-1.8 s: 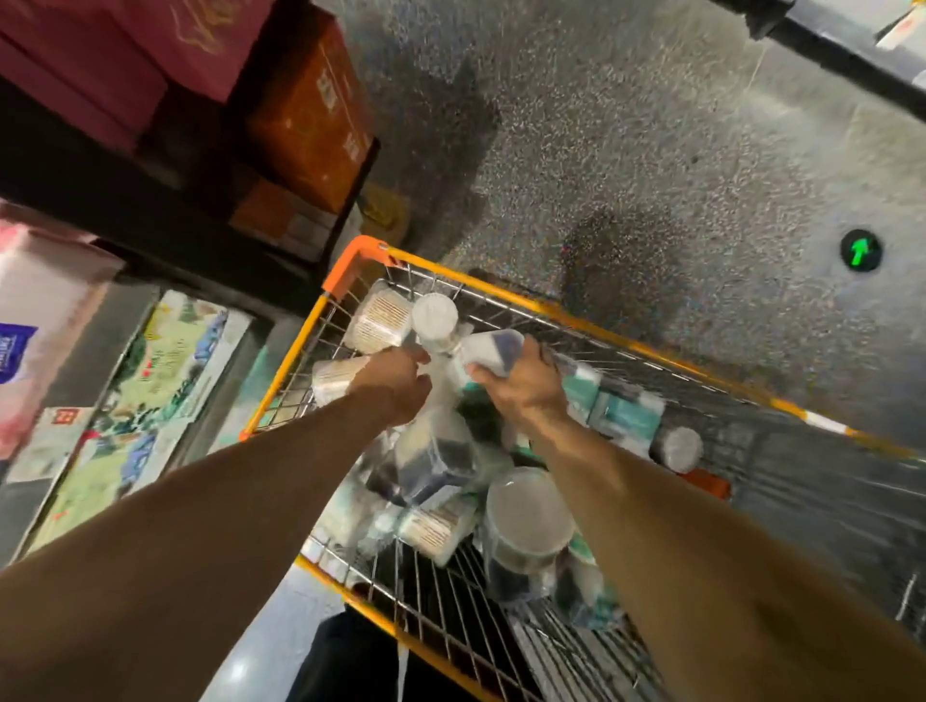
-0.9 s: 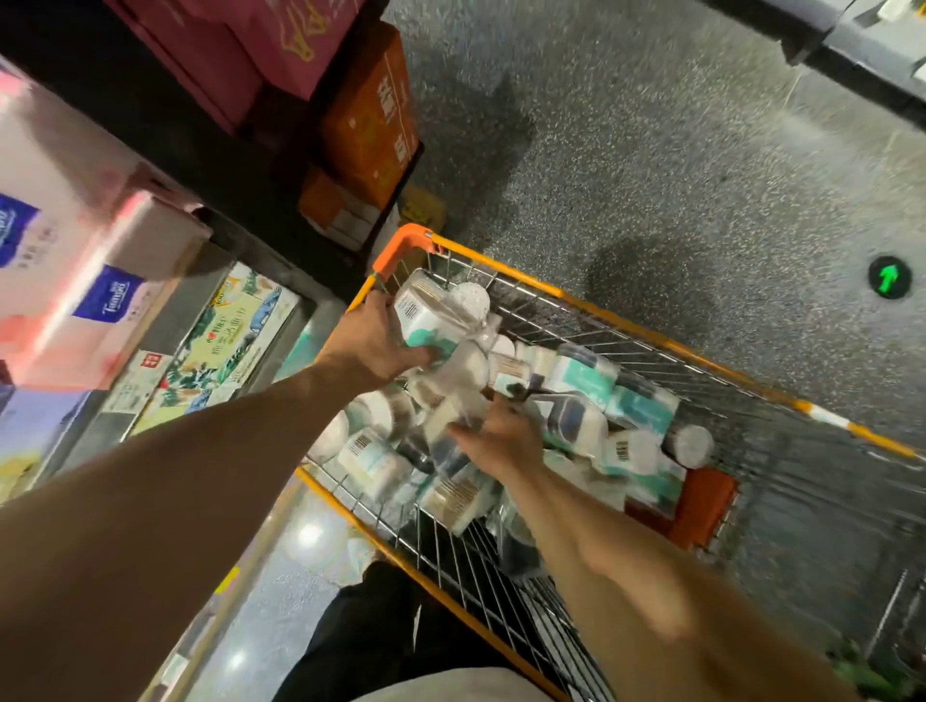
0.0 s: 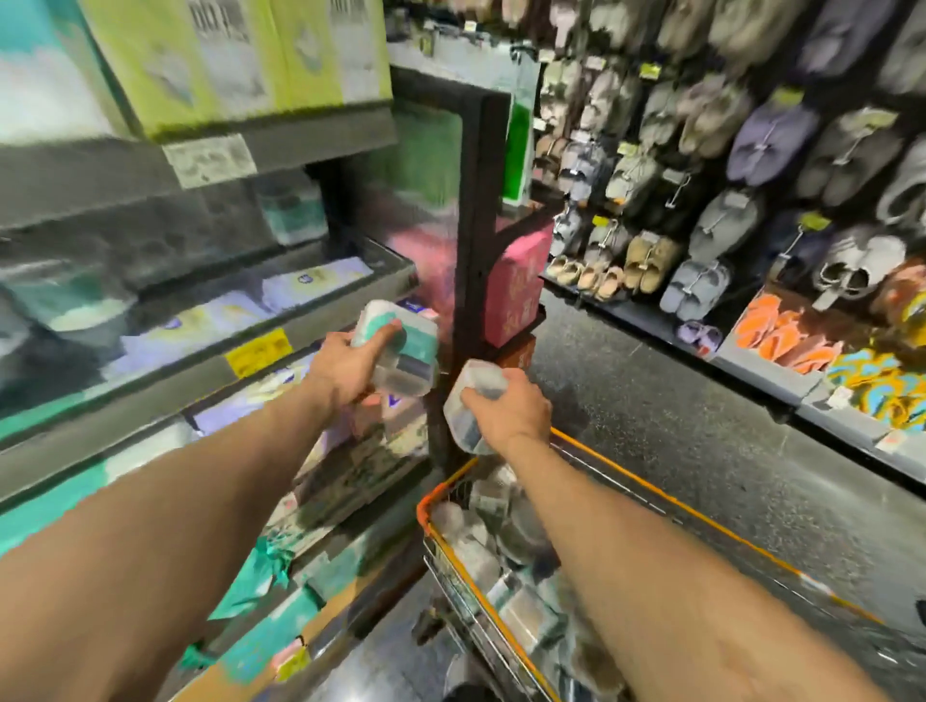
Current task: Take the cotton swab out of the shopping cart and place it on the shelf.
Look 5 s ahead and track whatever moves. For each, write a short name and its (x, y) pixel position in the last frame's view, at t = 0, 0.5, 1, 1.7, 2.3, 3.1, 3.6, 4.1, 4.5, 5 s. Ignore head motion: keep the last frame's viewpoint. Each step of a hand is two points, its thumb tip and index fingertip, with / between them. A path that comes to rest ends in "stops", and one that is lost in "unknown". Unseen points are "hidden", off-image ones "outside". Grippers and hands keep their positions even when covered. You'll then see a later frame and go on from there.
square cotton swab box with teal label: (398, 347) (227, 271) (193, 256) (184, 273) (179, 267) (181, 244) (179, 238) (145, 237) stops
square cotton swab box with teal label: (473, 405) (339, 269) (287, 246) (274, 260) (249, 255) (235, 225) (232, 224) (216, 217) stops
left hand: (402, 318)/(387, 357) (231, 240)/(242, 281) (196, 236)/(179, 248) (211, 257)/(188, 247) (185, 264)/(179, 255) (148, 270)/(163, 238) (159, 278)/(159, 237) (233, 255)/(237, 248) (382, 329)/(386, 329) (520, 464)/(518, 461)
right hand: (464, 389)/(498, 376) (326, 273)/(376, 224) (257, 228)/(295, 221) (284, 224)/(304, 230) (265, 222)/(288, 237) (263, 238)/(259, 231) (260, 246)/(258, 247) (286, 245)/(282, 249) (426, 336)/(420, 344) (575, 497)/(572, 505)

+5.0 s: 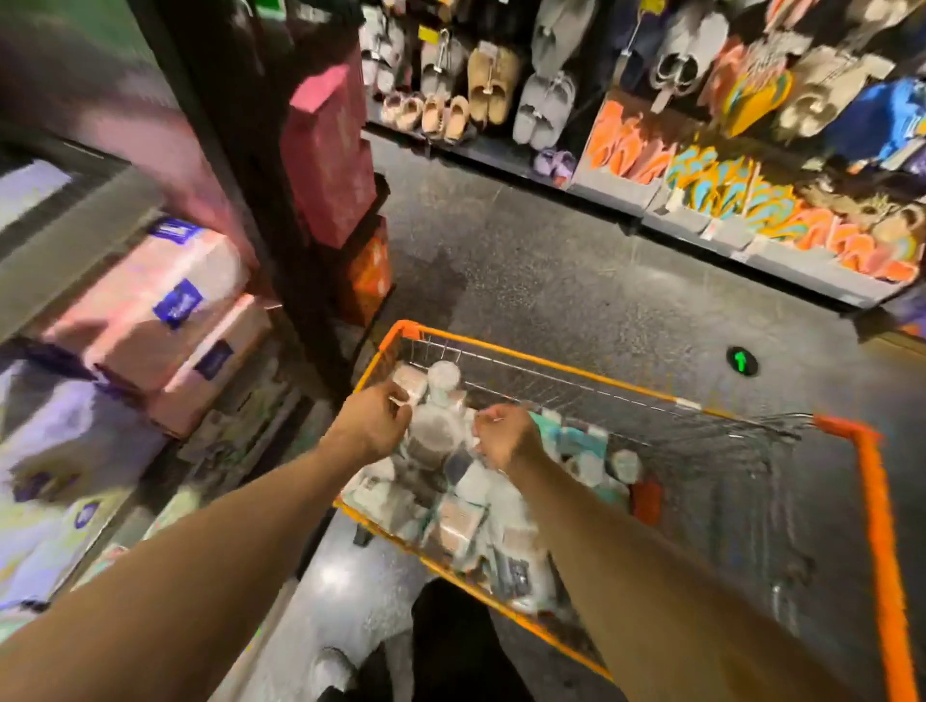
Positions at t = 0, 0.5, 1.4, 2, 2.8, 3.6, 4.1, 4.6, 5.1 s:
round clear tub of cotton swabs: (431, 431) (431, 431) (440, 427) (385, 385) outside outside outside outside outside
round clear tub of cotton swabs: hidden (519, 501) (516, 498) (456, 438) outside outside outside stops
left hand: (407, 409)/(404, 404) (443, 431)/(429, 447) (454, 409)/(432, 445) (380, 357)/(390, 391) outside outside outside unknown
right hand: (476, 421)/(476, 431) (516, 442)/(520, 446) (489, 499)/(526, 478) (426, 422)/(482, 384) outside outside outside outside outside

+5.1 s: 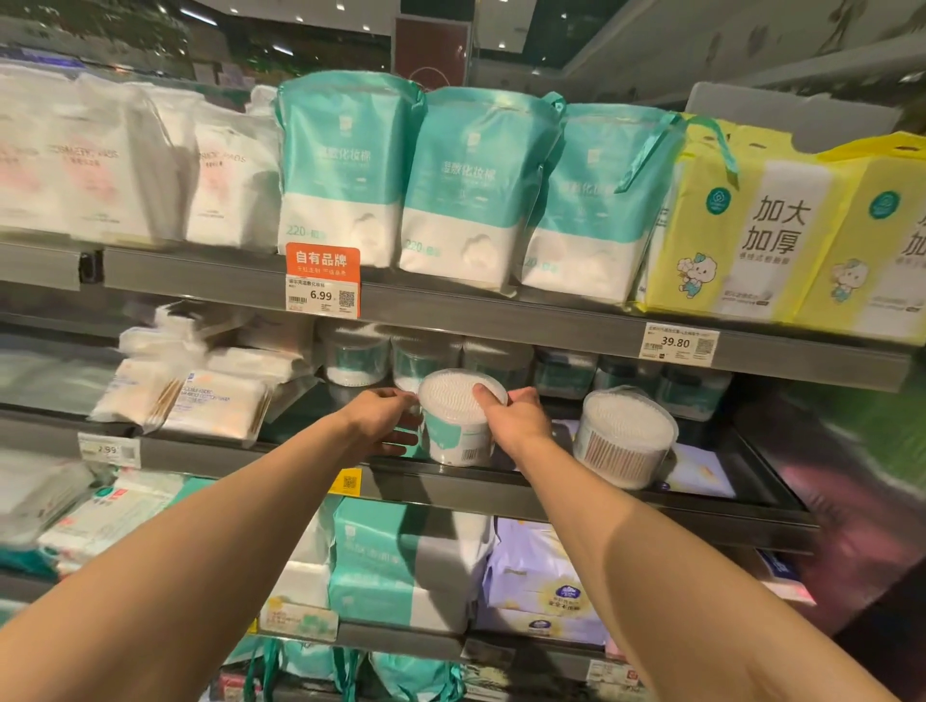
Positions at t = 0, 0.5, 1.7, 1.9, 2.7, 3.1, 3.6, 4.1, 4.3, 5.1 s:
round clear tub of cotton swabs: (462, 417) (411, 402) (330, 333) (330, 332) hidden hidden (342, 331) stops
round clear tub of cotton swabs: (624, 439) (624, 439) (624, 439) (624, 439) (619, 423) (499, 415) (496, 418) (461, 402) (454, 378) (425, 336)
left hand: (415, 400)/(418, 408) (361, 409)/(377, 396) (315, 341)/(333, 333) (347, 345)/(355, 351) (486, 392)/(492, 397) (420, 394)/(431, 385) (442, 406)/(448, 392) (396, 415)/(424, 391) (374, 393)/(408, 361) (382, 350)/(397, 332)
right hand: (480, 386)/(502, 399) (440, 374)/(459, 378) (382, 353)/(370, 351) (391, 354)/(391, 362) (564, 417)/(586, 395) (494, 414)/(481, 395) (522, 404)/(537, 395) (495, 380)/(492, 391) (499, 354)/(488, 370) (454, 355)/(455, 340)

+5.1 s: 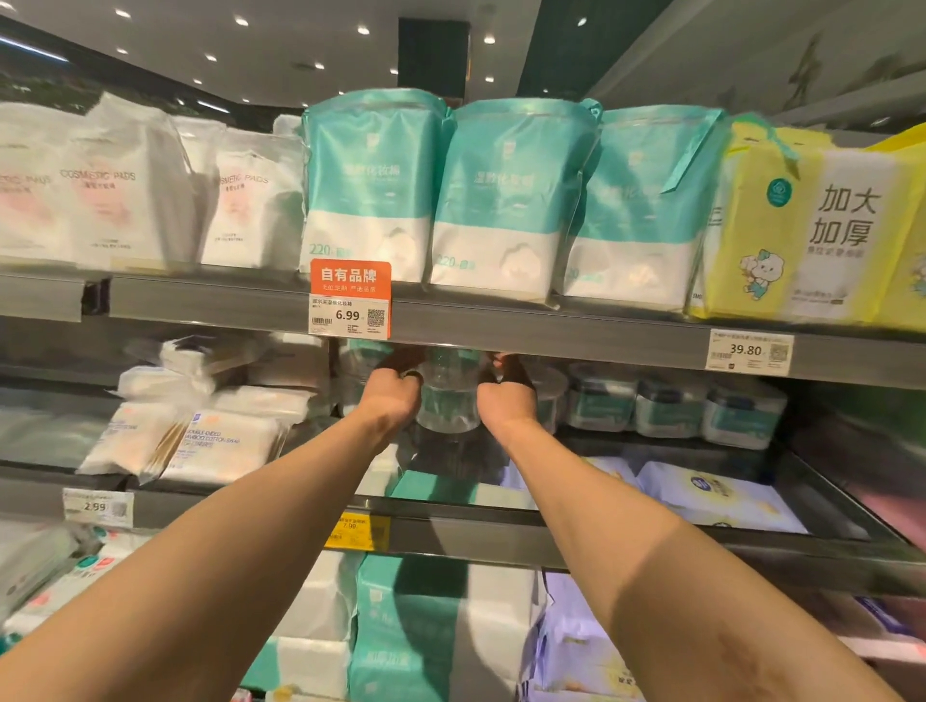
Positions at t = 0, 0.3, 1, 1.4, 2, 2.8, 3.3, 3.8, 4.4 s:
square cotton swab box with teal label: hidden hidden hidden hidden outside outside outside outside (793, 474)
square cotton swab box with teal label: hidden hidden hidden hidden hidden hidden hidden outside (869, 520)
left hand: (408, 382)/(422, 363) (415, 387)/(428, 385) (672, 539)/(684, 546) outside outside outside outside outside (766, 387)/(788, 501)
right hand: (487, 383)/(486, 369) (501, 380)/(495, 381) (758, 605)/(738, 607) outside unknown

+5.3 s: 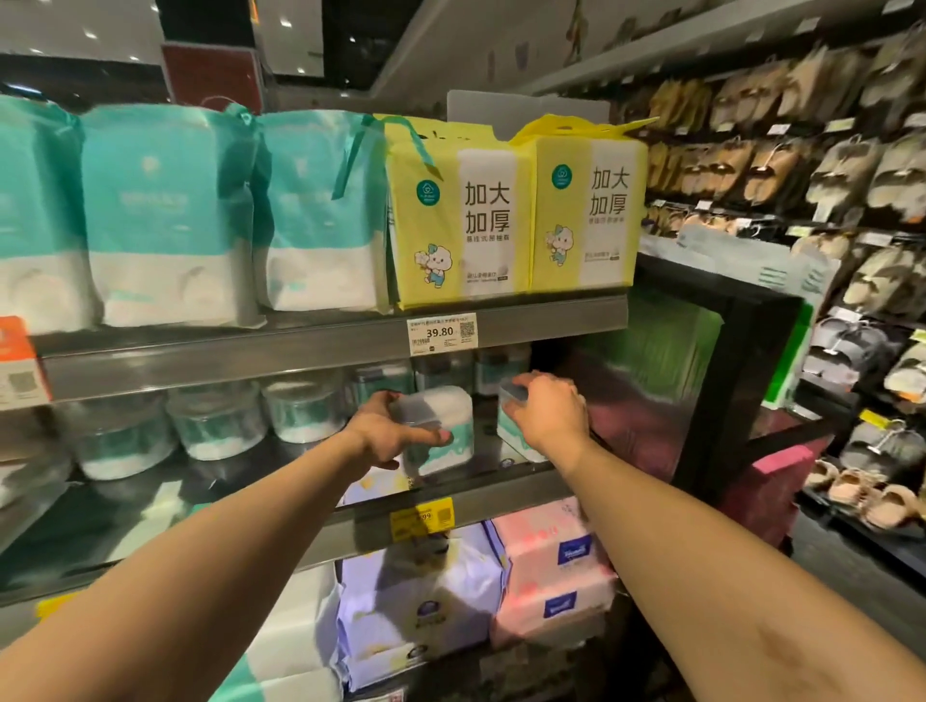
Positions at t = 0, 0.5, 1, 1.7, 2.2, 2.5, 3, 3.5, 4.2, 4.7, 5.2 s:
square cotton swab box with teal label: (435, 431) (422, 424) (397, 375) (385, 368) (383, 367) (382, 364) hidden hidden (378, 368) stops
square cotton swab box with teal label: (525, 420) (534, 417) (534, 417) (534, 417) (534, 417) (534, 417) (541, 411) (493, 422) (469, 394) (449, 370) (449, 349)
left hand: (446, 438)/(409, 405) (420, 448)/(391, 433) (383, 392)/(365, 386) (350, 392)/(348, 389) (339, 394)/(339, 394) (349, 384)/(345, 387) (391, 389)/(390, 386) (421, 410)/(433, 402) (414, 432)/(433, 404) (419, 385)/(413, 380) (421, 378)/(419, 349)
right hand: (508, 403)/(513, 383) (441, 443)/(457, 430) (426, 384)/(437, 388) (421, 389)/(412, 373) (426, 385)/(422, 375) (413, 378)/(406, 351) (465, 377)/(475, 382) (471, 413)/(499, 388) (467, 430)/(504, 397) (463, 381)/(482, 375) (456, 350)/(472, 342)

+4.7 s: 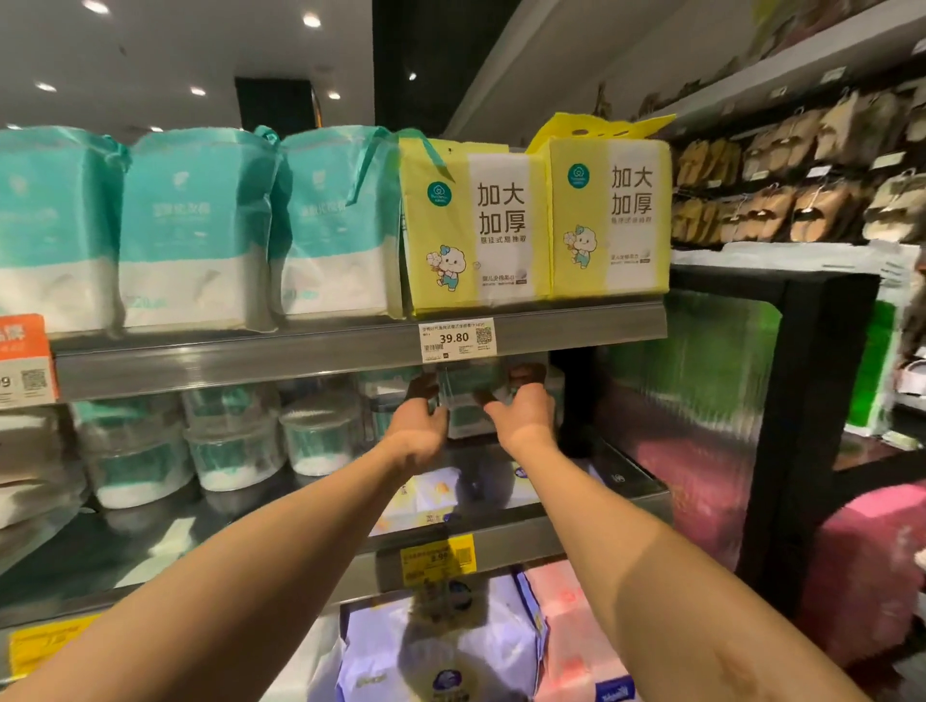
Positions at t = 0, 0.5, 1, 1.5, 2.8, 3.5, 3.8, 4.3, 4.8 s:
square cotton swab box with teal label: (475, 395) (475, 374) (465, 373) (469, 381) hidden hidden hidden hidden hidden
left hand: (440, 406)/(435, 404) (443, 402)/(443, 374) (368, 381)/(358, 387) (389, 386)/(383, 395) outside outside outside outside outside
right hand: (488, 405)/(510, 400) (481, 373)/(498, 366) (466, 390)/(480, 385) (486, 407)/(492, 410) unknown

